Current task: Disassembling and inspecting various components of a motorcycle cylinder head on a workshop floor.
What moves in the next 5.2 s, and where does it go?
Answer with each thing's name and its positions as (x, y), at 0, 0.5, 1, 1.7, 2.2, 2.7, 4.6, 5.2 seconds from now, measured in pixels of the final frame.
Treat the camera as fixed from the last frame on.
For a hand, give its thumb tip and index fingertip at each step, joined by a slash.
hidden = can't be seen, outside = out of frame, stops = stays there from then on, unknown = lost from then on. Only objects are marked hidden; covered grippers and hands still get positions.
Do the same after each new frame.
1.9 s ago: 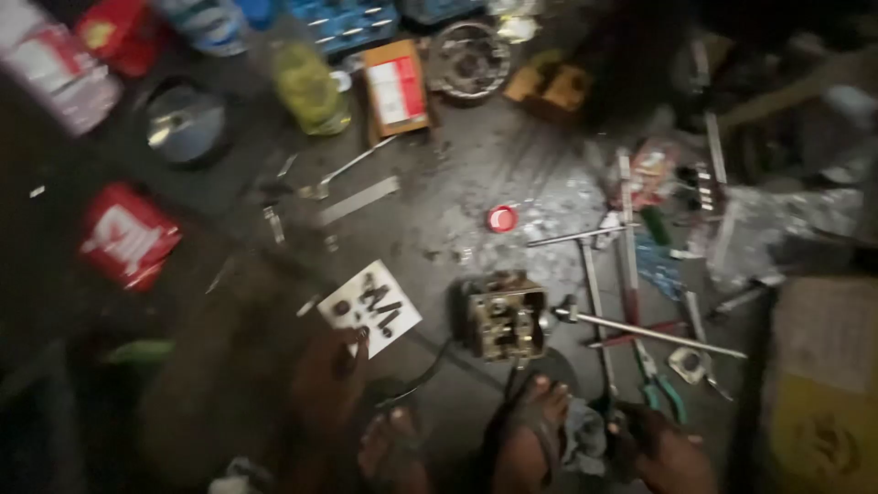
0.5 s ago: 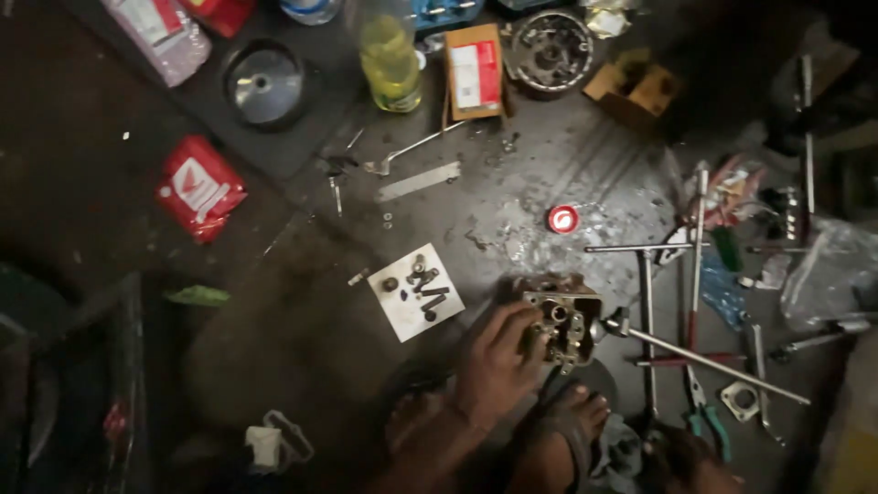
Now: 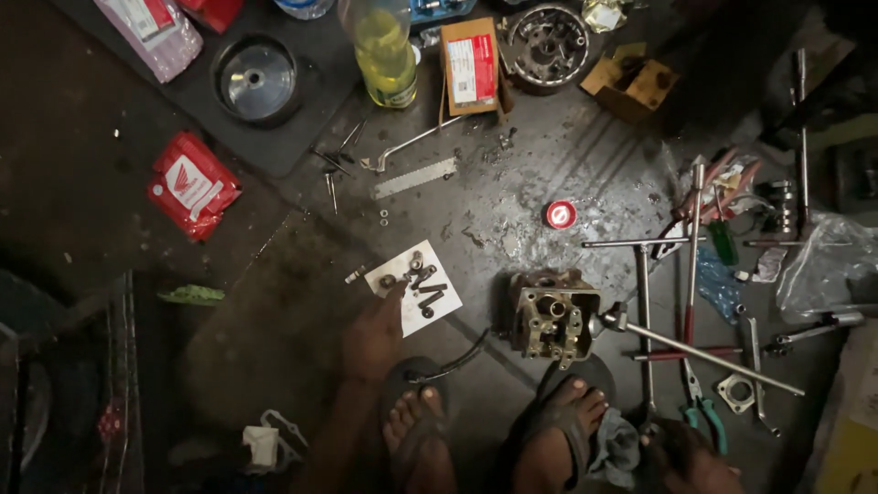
pair of metal rocker arms: (418, 270) (418, 270) (418, 270) (418, 270) (428, 273) (426, 235) (435, 259) (435, 259)
left hand: (400, 303)/(401, 281) (408, 304)/(402, 294) (394, 306)/(395, 302) (394, 284)/(404, 276) (438, 282)/(418, 266) (442, 239)/(425, 235) (393, 319)/(376, 308) (406, 318)/(398, 306)
right hand: (654, 443)/(660, 418) (651, 448)/(663, 424) (657, 452)/(666, 430) (657, 459)/(652, 430) (656, 450)/(669, 430) (660, 447)/(673, 431) (656, 453)/(667, 439) (656, 455)/(651, 438)

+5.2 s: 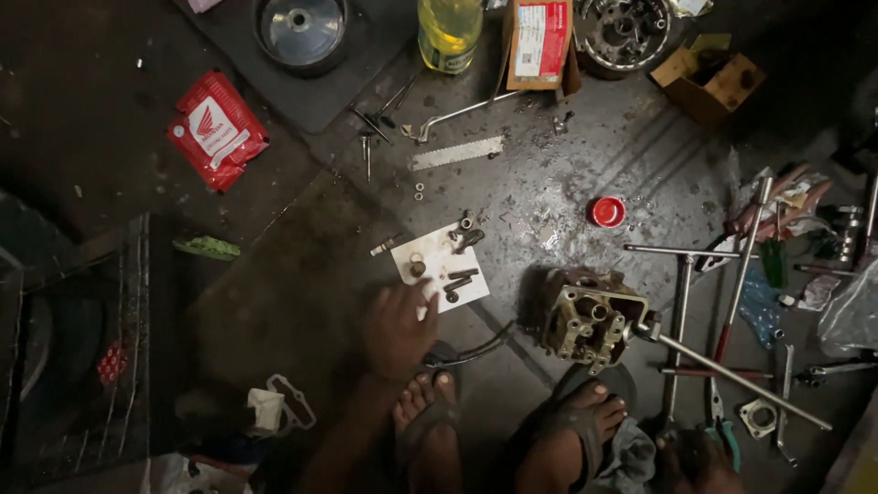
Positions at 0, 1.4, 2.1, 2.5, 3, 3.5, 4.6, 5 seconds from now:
round valve spring retainer: (451, 296) (445, 305) hidden hidden hidden hidden hidden (570, 401)
left hand: (434, 296)/(427, 283) (452, 308)/(441, 304) (458, 304)/(452, 294) (458, 302)/(453, 302) (547, 401)/(547, 402) (575, 415)/(577, 425) (573, 378)/(608, 375) (572, 377)/(607, 376)
right hand: (662, 455)/(660, 438) (670, 462)/(654, 434) (670, 454)/(677, 438) (669, 466)/(654, 439) (616, 442)/(617, 419) (603, 421)/(604, 403) (589, 410)/(598, 395) (621, 412)/(624, 401)

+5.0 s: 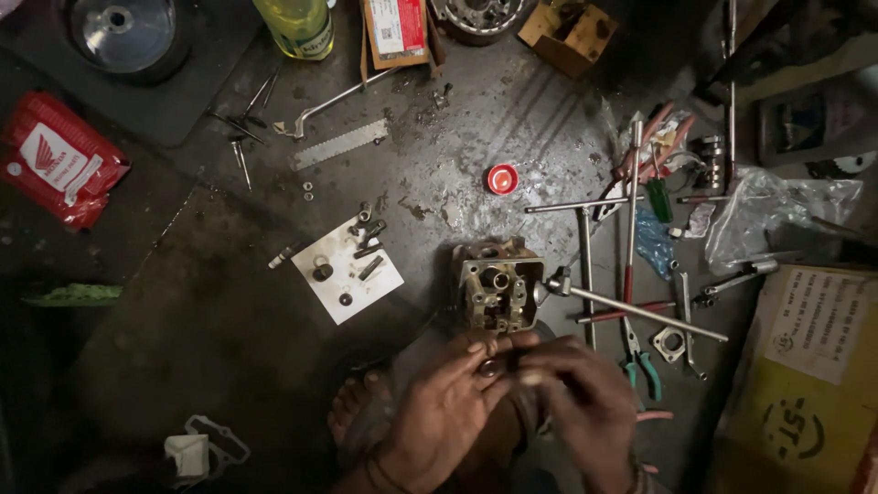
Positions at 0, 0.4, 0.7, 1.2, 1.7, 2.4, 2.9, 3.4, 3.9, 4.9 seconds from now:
left hand: (474, 349)/(506, 340) (482, 353)/(500, 346) (488, 362)/(496, 358) (476, 362)/(501, 330) (463, 345)/(485, 339) (481, 356)/(489, 341) (482, 366)/(497, 341) (490, 374)/(507, 336) (499, 371)/(511, 338) (496, 370)/(507, 346)
right hand: (527, 370)/(528, 360) (525, 368)/(530, 344) (524, 373)/(511, 346) (563, 352)/(546, 347) (564, 374)/(551, 366) (563, 375)/(548, 364) (553, 365)/(541, 354) (513, 372)/(510, 355) (512, 358)/(518, 349) (511, 363)/(523, 353)

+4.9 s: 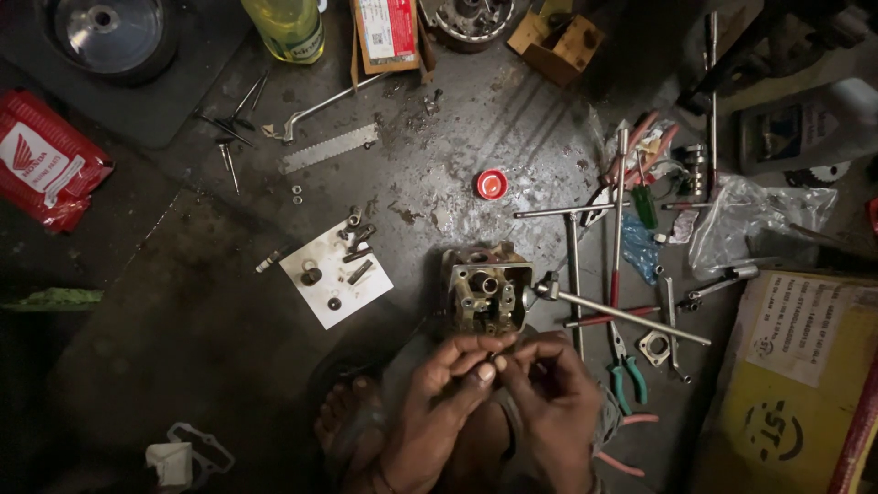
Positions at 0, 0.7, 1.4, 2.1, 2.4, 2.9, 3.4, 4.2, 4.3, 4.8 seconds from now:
round valve spring retainer: (492, 358) (489, 320) (486, 285) (486, 285) (482, 285) (485, 283) (484, 286) hidden hidden hidden
left hand: (488, 372)/(499, 348) (464, 298)/(451, 257) (470, 269)/(453, 240) (483, 273)/(471, 242) (474, 279)/(470, 248) (483, 300)/(452, 243) (487, 297)/(441, 249) (482, 300)/(463, 264) (482, 299)/(463, 264) (487, 295)/(464, 259)
right hand: (502, 366)/(515, 356) (500, 296)/(489, 275) (501, 272)/(503, 258) (494, 296)/(497, 274) (495, 294)/(495, 275) (486, 270)/(487, 246) (483, 278)/(462, 246) (486, 286)/(465, 250) stops

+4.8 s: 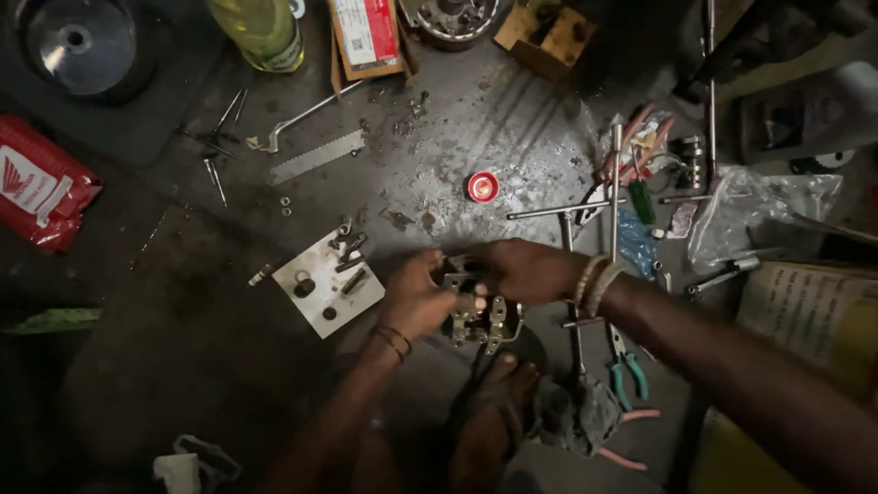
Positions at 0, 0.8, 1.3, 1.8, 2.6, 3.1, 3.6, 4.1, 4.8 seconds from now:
left hand: (477, 303)/(453, 266) (468, 299)/(449, 275) (455, 293)/(443, 274) (450, 280)/(434, 263) (452, 304)/(441, 266) (461, 287)/(444, 252) (456, 290)/(442, 249) (445, 295)/(444, 248) (453, 276)/(443, 250)
right hand: (478, 292)/(459, 263) (480, 281)/(461, 253) (467, 276)/(464, 247) (463, 275)/(472, 251) (470, 290)/(470, 271) (471, 306)/(467, 275) (469, 316)/(454, 262) (476, 309)/(457, 268) (455, 284)/(453, 262)

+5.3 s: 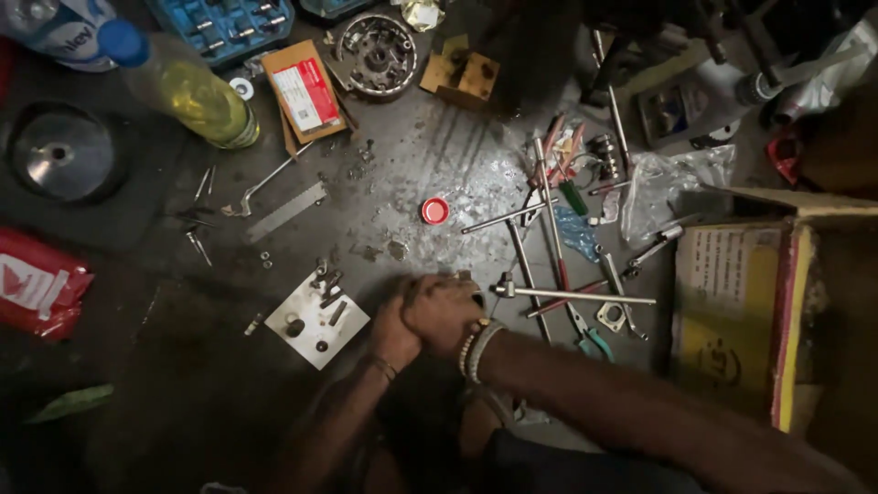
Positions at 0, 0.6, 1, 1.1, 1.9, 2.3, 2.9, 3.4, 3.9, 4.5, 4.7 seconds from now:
metal cylinder head: hidden (445, 324) (443, 320) (444, 320) (444, 315) (444, 315) (444, 315) (449, 314) (449, 337) (449, 356) (443, 356)
grey cloth rag: (532, 409) (532, 409) (532, 409) (532, 409) (532, 409) (548, 417) (545, 413) hidden hidden hidden hidden
left hand: (432, 309)/(415, 277) (431, 309)/(419, 290) (437, 307)/(409, 276) (437, 308)/(408, 278) (405, 305)/(399, 287) (390, 342)/(385, 326) (534, 409)/(524, 379) (433, 312)/(431, 264) (444, 362)/(444, 313) (438, 384)/(440, 348) (434, 381)/(433, 346)
right hand: (433, 321)/(425, 288) (439, 318)/(431, 297) (453, 305)/(443, 292) (450, 304)/(444, 292) (531, 270)/(537, 287) (557, 429)/(552, 397) (572, 415)/(558, 384) (482, 342)/(486, 315) (488, 329)/(480, 311) (473, 362)/(464, 314) (465, 380)/(457, 318)

